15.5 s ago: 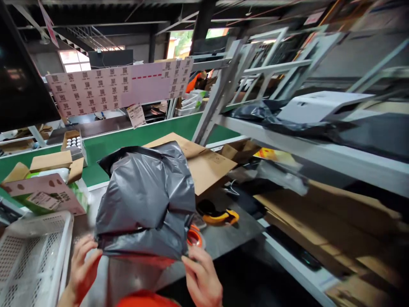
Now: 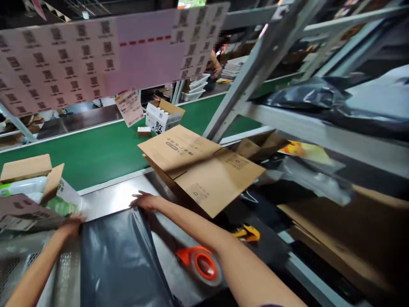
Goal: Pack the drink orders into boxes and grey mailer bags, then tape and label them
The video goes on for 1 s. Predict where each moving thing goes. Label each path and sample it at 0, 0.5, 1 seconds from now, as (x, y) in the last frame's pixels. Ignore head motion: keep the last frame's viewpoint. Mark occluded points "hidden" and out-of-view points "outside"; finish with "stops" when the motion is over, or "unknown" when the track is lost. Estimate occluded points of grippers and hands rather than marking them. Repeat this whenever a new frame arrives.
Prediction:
grey plastic mailer bag: (121, 260) (124, 275) (128, 279)
orange tape dispenser: (201, 263) (201, 263) (190, 264)

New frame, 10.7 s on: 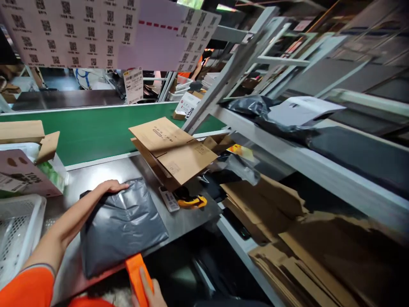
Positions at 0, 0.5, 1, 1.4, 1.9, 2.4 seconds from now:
grey plastic mailer bag: hidden (116, 222) (100, 170) (104, 171) (102, 162) (103, 154)
orange tape dispenser: hidden hidden (107, 173) (123, 219) (121, 223) (107, 177)

